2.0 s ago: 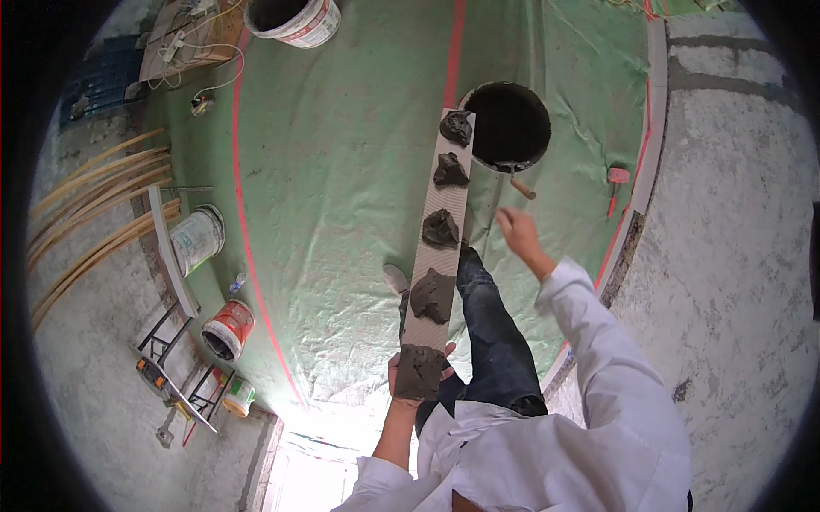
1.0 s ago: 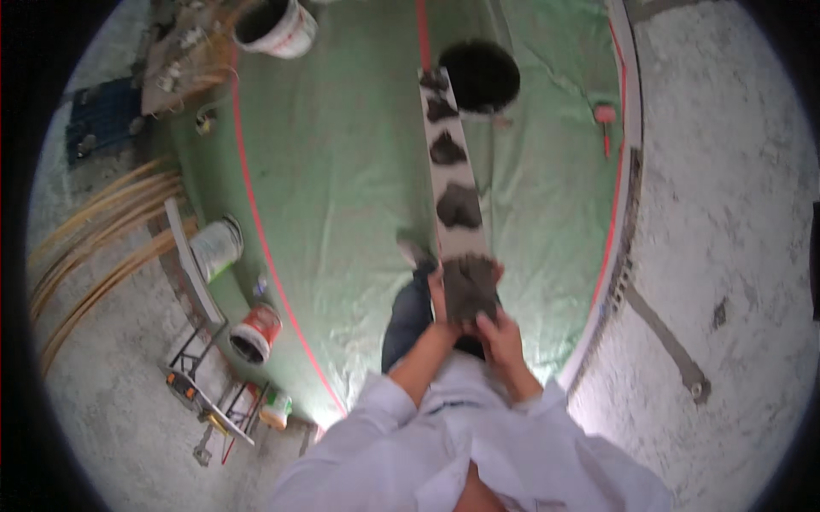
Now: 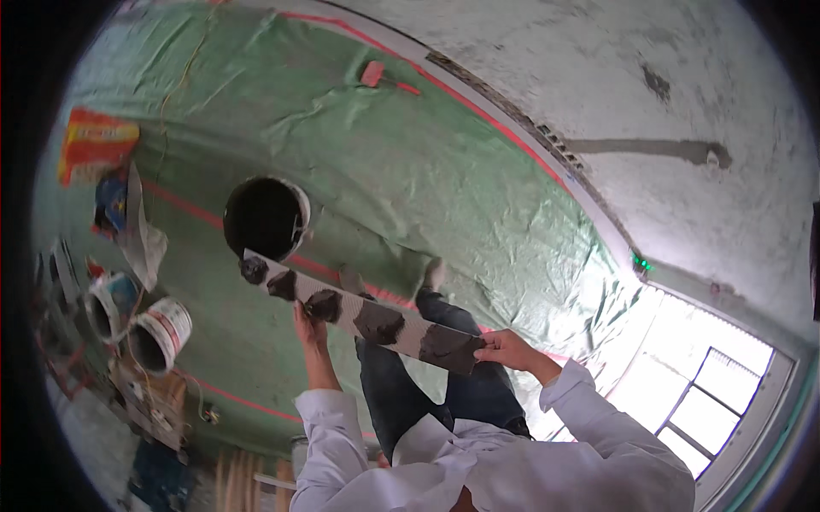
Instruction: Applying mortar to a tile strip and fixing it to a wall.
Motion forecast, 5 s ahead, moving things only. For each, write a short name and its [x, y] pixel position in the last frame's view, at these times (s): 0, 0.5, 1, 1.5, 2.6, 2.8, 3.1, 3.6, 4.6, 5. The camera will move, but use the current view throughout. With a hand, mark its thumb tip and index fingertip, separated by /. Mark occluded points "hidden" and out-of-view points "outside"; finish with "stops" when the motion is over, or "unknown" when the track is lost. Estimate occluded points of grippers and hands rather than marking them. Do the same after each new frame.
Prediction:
long grey tile strip: [346, 312] [395, 275] [477, 194] [484, 142] [483, 115] stops
left hand: [296, 300]/[300, 290] [386, 269]/[376, 253] [486, 167]/[482, 160] [489, 120]/[486, 120] [473, 102]/[471, 99] [472, 102]/[471, 98] [472, 99]/[470, 99] [477, 95]/[474, 97] stops
right hand: [475, 354]/[469, 349] [549, 301]/[539, 293] [587, 238]/[581, 227] [560, 189]/[557, 185] [545, 157]/[542, 157] [542, 155]/[538, 156] [544, 152]/[539, 154] stops

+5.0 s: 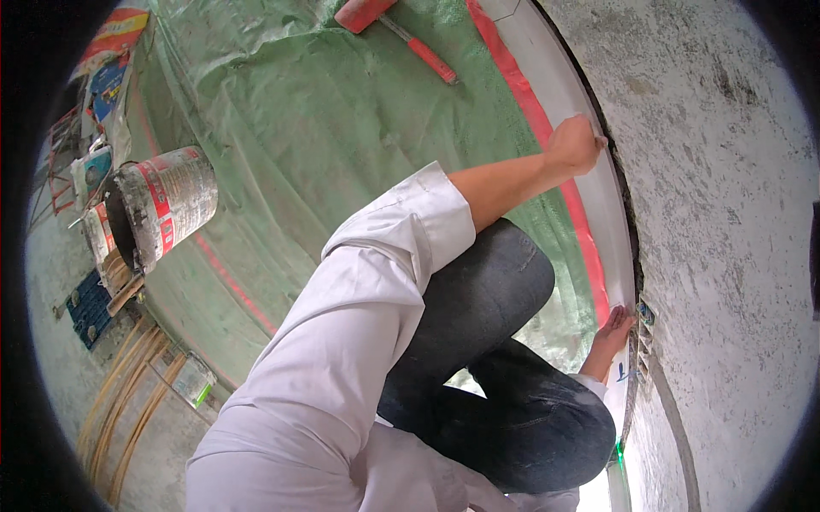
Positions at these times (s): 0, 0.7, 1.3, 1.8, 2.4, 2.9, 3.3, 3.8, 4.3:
long grey tile strip: [596, 177] [575, 167] [575, 167] [575, 167] [559, 134] [558, 120] stops
red rubber mallet: [382, 20] [382, 20] [455, 93] [597, 392] [594, 328] [601, 295] [593, 289] [596, 283] [602, 291]
left hand: [604, 141]/[579, 142] [516, 84]/[506, 92] [399, 120]/[394, 117] [572, 355]/[582, 338] [617, 177]/[601, 162] [614, 171]/[591, 156] [617, 169]/[593, 156] [617, 166]/[594, 154] [618, 170]/[595, 163]
right hand: [636, 316]/[627, 309] [613, 335]/[601, 324] [562, 333]/[561, 319] [590, 362]/[594, 337] [574, 324]/[584, 315] [581, 288]/[583, 279] [578, 282]/[581, 271] [579, 276]/[579, 268] [583, 283]/[584, 276]

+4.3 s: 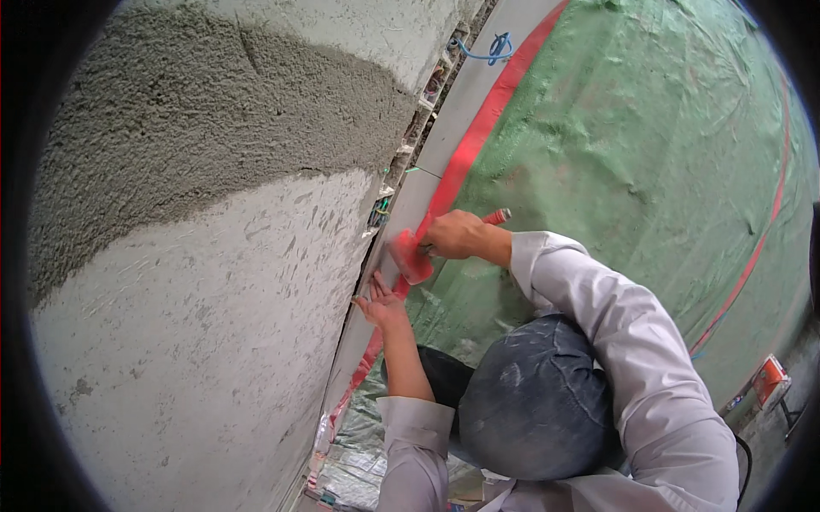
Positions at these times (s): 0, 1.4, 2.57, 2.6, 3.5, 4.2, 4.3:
long grey tile strip: [369, 292] [368, 295] [369, 293] [369, 294] [369, 290] [379, 292] [348, 305]
left hand: [350, 295]/[367, 281] [347, 299]/[368, 285] [348, 296]/[369, 283] [347, 297]/[368, 283] [347, 296]/[366, 284] [361, 290]/[368, 285] [358, 274]/[364, 272]
right hand: [438, 255]/[436, 248] [433, 256]/[435, 248] [433, 253]/[436, 247] [433, 254]/[437, 247] [427, 259]/[428, 250] [458, 261]/[445, 251] [458, 260]/[434, 243]

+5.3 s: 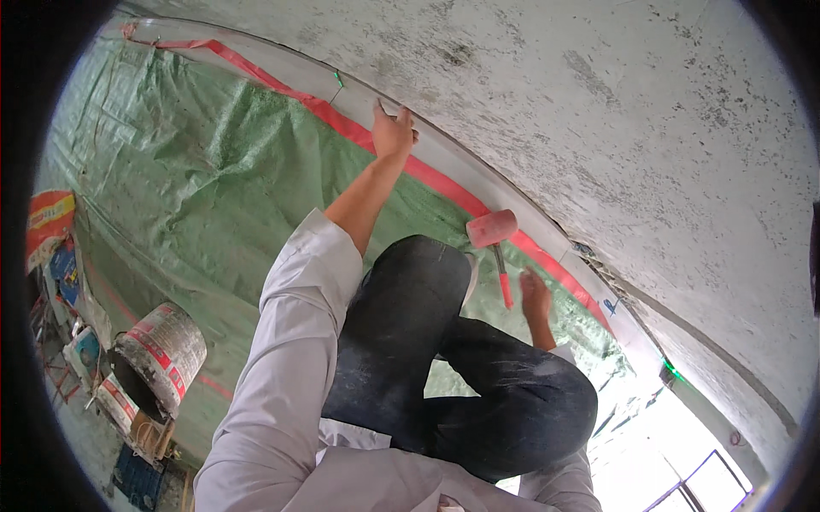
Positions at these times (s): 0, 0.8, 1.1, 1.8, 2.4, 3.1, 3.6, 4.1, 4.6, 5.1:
left hand: [405, 109]/[376, 101] [408, 114]/[374, 104] [410, 115]/[377, 104] [407, 113]/[372, 100] [391, 106]/[354, 96] [402, 111]/[370, 104] [392, 119]/[373, 97] [399, 118]/[392, 103] stops
right hand: [525, 276]/[530, 264] [582, 254]/[576, 251] [584, 255]/[575, 250] [584, 254]/[577, 248] [578, 249]/[573, 242] [579, 252]/[574, 246] stops

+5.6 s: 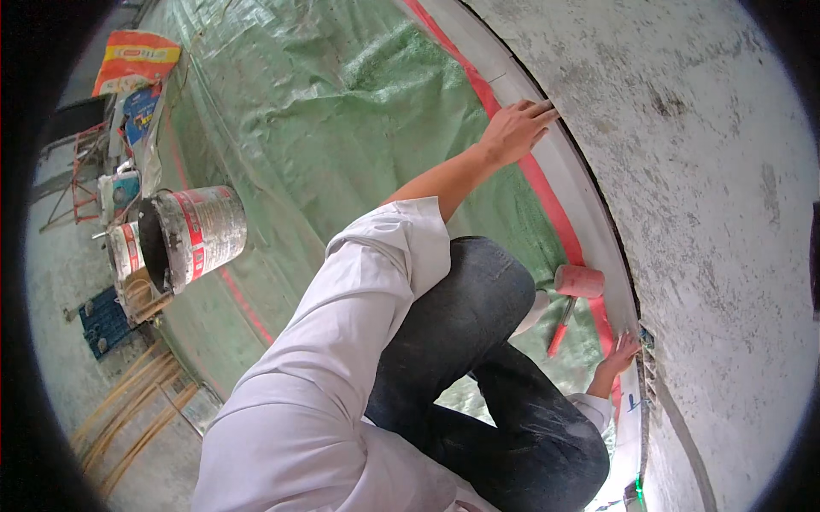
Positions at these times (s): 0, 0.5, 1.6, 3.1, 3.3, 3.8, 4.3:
long grey tile strip: [584, 202] [584, 196] [591, 194] [598, 242] [600, 238] [607, 246] hidden
red rubber mallet: [575, 292] [575, 292] [575, 292] [584, 332] [578, 342] [605, 340] [608, 336]
left hand: [549, 131]/[555, 113] [567, 133]/[529, 103] [571, 134]/[533, 107] [531, 109]/[530, 105] [577, 168]/[570, 165] [597, 180]/[581, 183] unknown
right hand: [641, 342]/[635, 336] [643, 341]/[636, 335] [647, 343]/[638, 336] [556, 335]/[561, 333] [550, 356]/[566, 344] [571, 353]/[594, 334] [576, 349]/[598, 330]

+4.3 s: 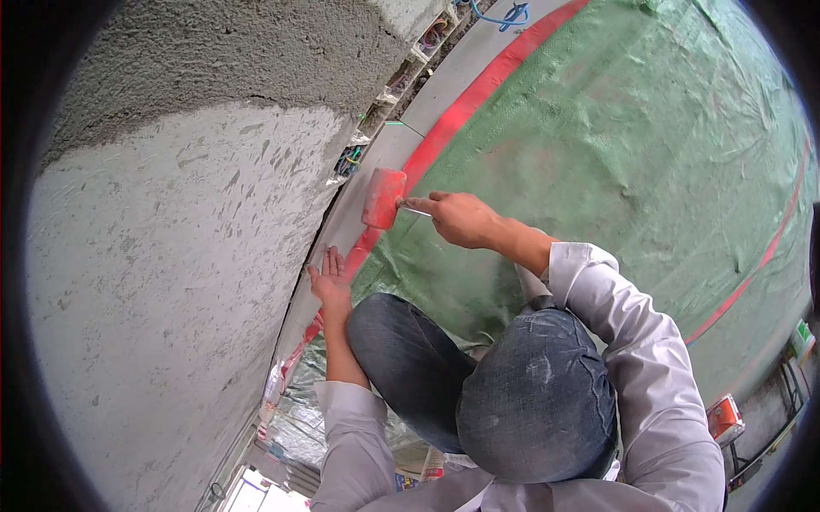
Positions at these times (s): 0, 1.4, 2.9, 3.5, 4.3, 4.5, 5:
red rubber mallet: [396, 202] [437, 233] stops
coiled blue wire: [511, 17] [511, 17] [511, 17] [511, 17] [471, 12] [468, 3] outside
right hand: [443, 217]/[406, 202] [583, 169]/[575, 154] [461, 361]/[475, 319] [499, 347]/[480, 330] [486, 26]/[490, 18] [471, 28]/[470, 18] [485, 10]/[487, 1]

